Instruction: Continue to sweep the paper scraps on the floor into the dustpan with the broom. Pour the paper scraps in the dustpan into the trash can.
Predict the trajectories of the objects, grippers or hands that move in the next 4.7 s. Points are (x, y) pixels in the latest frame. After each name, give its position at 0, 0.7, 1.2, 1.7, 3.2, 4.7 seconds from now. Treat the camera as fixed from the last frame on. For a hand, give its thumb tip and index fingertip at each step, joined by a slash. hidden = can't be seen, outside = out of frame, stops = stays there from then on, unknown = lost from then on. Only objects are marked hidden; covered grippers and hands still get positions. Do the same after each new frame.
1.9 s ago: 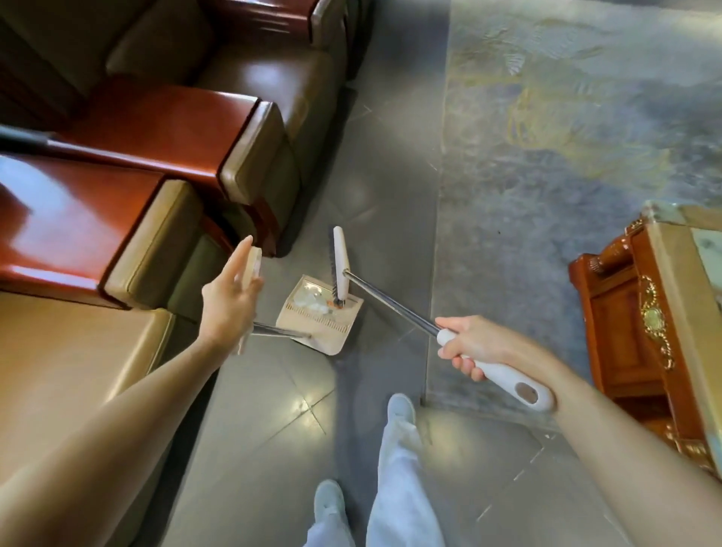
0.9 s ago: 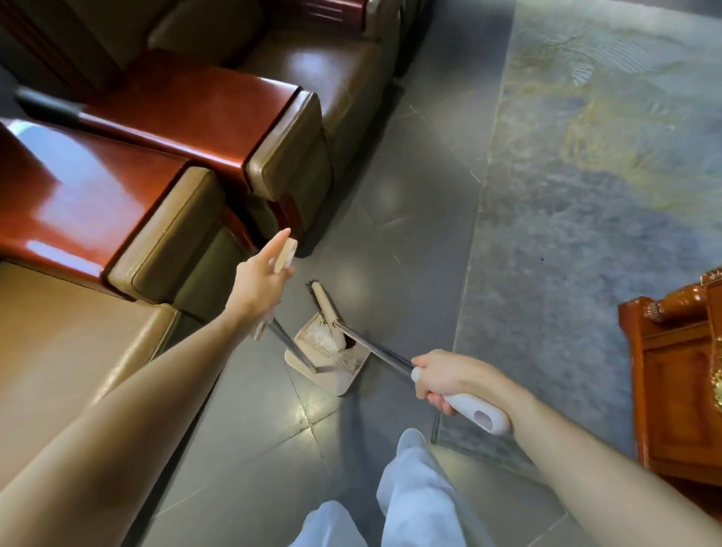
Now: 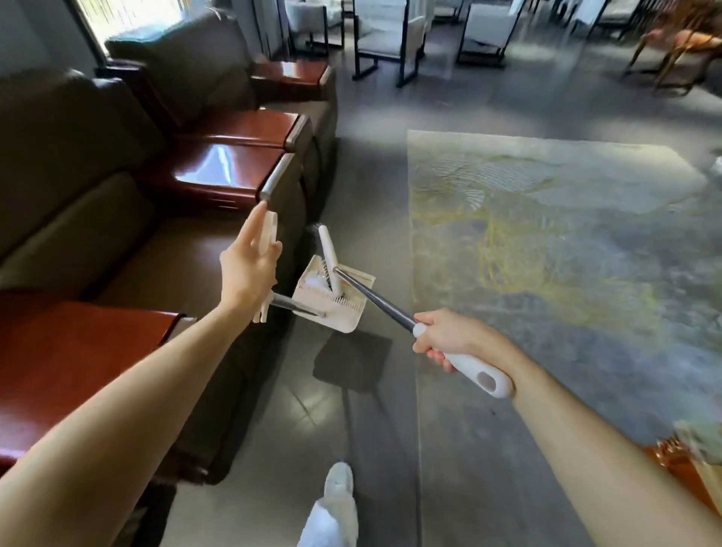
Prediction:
long-handled broom: (378, 300) (398, 110) (403, 55) (410, 32) outside outside
beige long-handled dustpan: (332, 298) (375, 102) (385, 48) (395, 27) outside outside
pile of white paper scraps: (317, 281) (356, 159) (368, 105) (374, 82) (291, 44) (267, 43)
left hand: (273, 239)/(258, 200) (351, 64)/(346, 44) (371, 18)/(368, 5) (382, 6)/outside outside outside/(290, 0)
right hand: (420, 348)/(415, 329) (417, 125)/(416, 126) (414, 61)/(414, 63) (418, 36)/(417, 39) outside outside

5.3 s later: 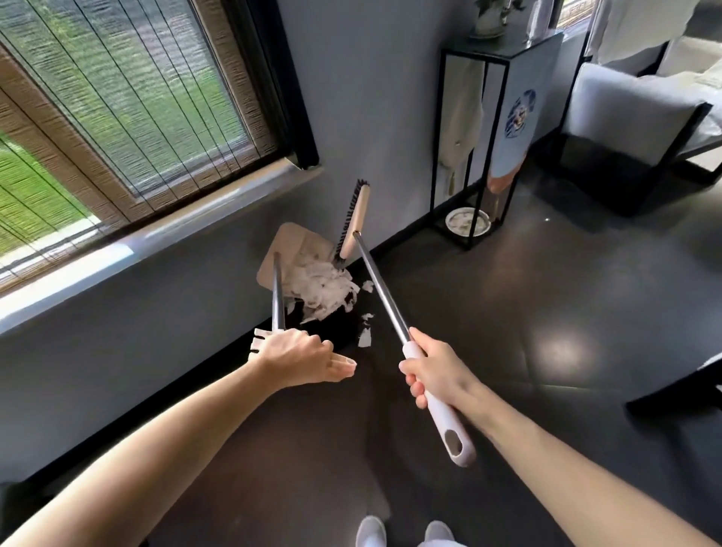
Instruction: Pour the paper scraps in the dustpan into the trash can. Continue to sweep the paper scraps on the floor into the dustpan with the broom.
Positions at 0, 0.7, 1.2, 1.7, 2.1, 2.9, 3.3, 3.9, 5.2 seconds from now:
long-handled broom: (386, 297) (390, 309) (406, 318) (406, 297) (417, 334) (417, 408) outside hidden hidden
beige long-handled dustpan: (293, 261) (300, 254) (317, 282) (307, 264) (318, 293) (260, 528) outside hidden hidden
pile of white paper scraps: (322, 288) (327, 294) (330, 301) (330, 301) (330, 301) (330, 301) (330, 301) hidden hidden
left hand: (345, 363)/(336, 348) (361, 396)/(331, 379) (373, 401)/(345, 389) (364, 406)/(333, 390) (358, 392)/(352, 375) (113, 426)/(14, 344) outside unknown
right hand: (406, 368)/(409, 322) (409, 377)/(413, 334) (426, 389)/(429, 347) (421, 365)/(429, 323) (433, 398)/(438, 359) (440, 446)/(444, 442) outside unknown

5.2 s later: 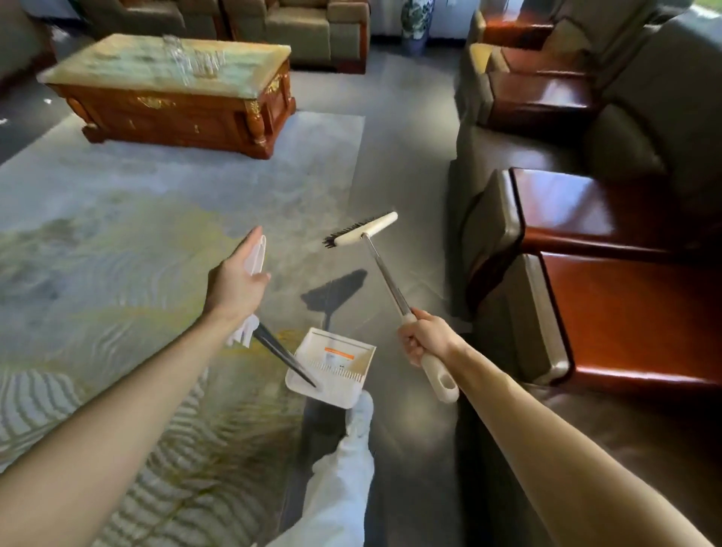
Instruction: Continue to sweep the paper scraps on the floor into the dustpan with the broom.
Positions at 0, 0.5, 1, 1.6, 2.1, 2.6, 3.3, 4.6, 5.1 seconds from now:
long-handled broom: (393, 284) (418, 108) (412, 37) outside outside outside outside outside outside
beige long-handled dustpan: (331, 368) (373, 151) (382, 65) (375, 20) outside outside outside outside outside
left hand: (263, 270)/(255, 223) (352, 93)/(350, 66) (357, 22)/(349, 5) outside outside outside outside outside outside
right hand: (401, 337)/(398, 318) (423, 132)/(425, 127) (421, 48)/(421, 49) (406, 7)/(403, 3) outside outside outside outside outside

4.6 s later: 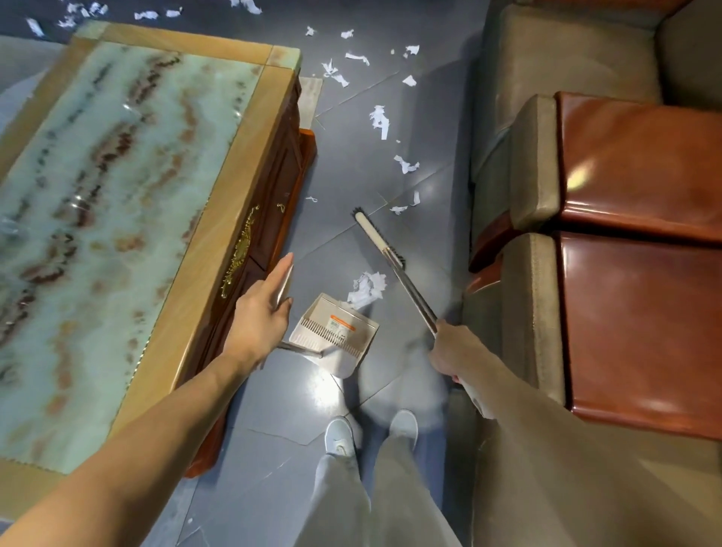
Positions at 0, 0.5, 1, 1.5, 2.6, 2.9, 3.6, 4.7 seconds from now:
long-handled broom: (414, 293) (369, 328) (368, 213) (335, 108) (401, 117) (373, 113) (435, 46) outside
beige long-handled dustpan: (333, 335) (317, 339) (306, 256) (306, 142) (330, 100) (329, 101) (361, 44) outside
large crumpled paper scrap: (367, 290) (329, 309) hidden hidden hidden hidden hidden hidden
left hand: (287, 299)/(286, 252) (273, 286)/(268, 240) (258, 215)/(248, 169) (261, 118)/(250, 82) (317, 69)/(322, 39) (321, 60)/(327, 31) (344, 16)/outside outside
right hand: (439, 344)/(441, 327) (424, 375)/(410, 354) (398, 257)/(393, 255) (356, 137)/(355, 127) (420, 145)/(417, 146) (406, 133)/(397, 130) (454, 71)/(452, 81) outside

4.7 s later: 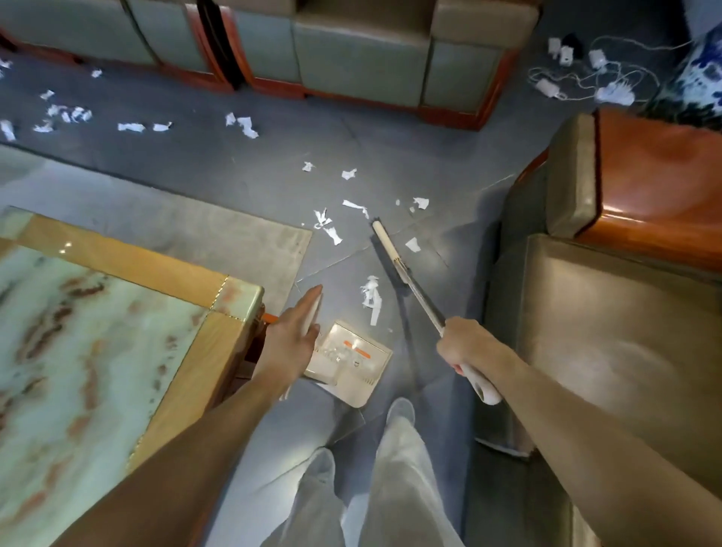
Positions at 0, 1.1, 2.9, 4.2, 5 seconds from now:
long-handled broom: (422, 300) (412, 375) (359, 360) (480, 157) (443, 130)
beige long-handled dustpan: (347, 364) (338, 369) (305, 362) (449, 136) (396, 151)
long crumpled paper scrap: (371, 299) (342, 351) hidden hidden hidden
left hand: (315, 319)/(319, 281) (319, 307)/(327, 271) (274, 315)/(276, 276) (423, 114)/(420, 90) (353, 145)/(339, 118)
right hand: (445, 348)/(446, 352) (445, 446)/(444, 444) (415, 408)/(410, 386) (534, 163)/(516, 161) (490, 148)/(473, 150)

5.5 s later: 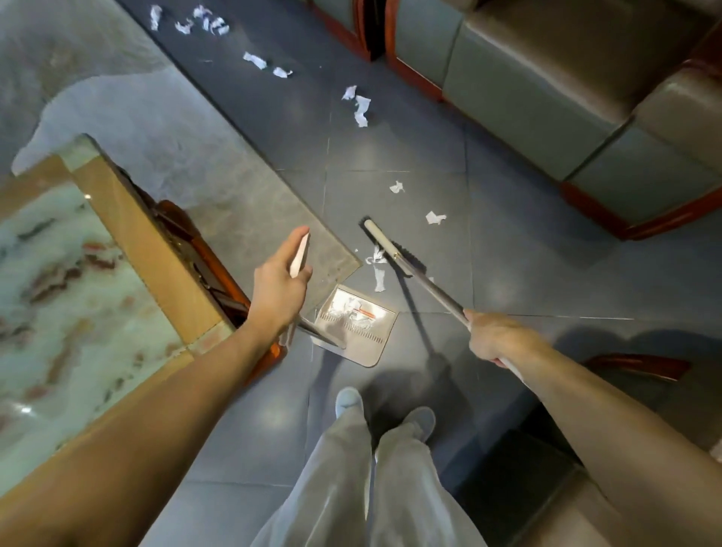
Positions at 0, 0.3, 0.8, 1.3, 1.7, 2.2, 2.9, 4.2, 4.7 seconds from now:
long-handled broom: (435, 292) (416, 324) (417, 275) (469, 328) (554, 297) (533, 311) (455, 168) (551, 178) (549, 174)
beige long-handled dustpan: (353, 326) (331, 326) (340, 336) (408, 343) (470, 331) (478, 317) (480, 217) (532, 199) (509, 240)
ragged white paper scrap: (377, 266) (354, 293) (349, 298) hidden hidden hidden hidden hidden hidden
left hand: (307, 265)/(308, 220) (302, 284)/(302, 242) (313, 312)/(306, 270) (351, 319)/(355, 276) (426, 302)/(426, 262) (439, 284)/(443, 243) (444, 235)/(410, 214) (490, 178)/(482, 140) (467, 250)/(450, 214)
right hand: (486, 339)/(468, 312) (493, 383)/(466, 339) (480, 319)/(457, 294) (599, 361)/(526, 323) (657, 350)/(606, 304) (637, 365)/(590, 319) (518, 169)/(479, 165) (637, 196)/(581, 183) (651, 156)/(578, 158)

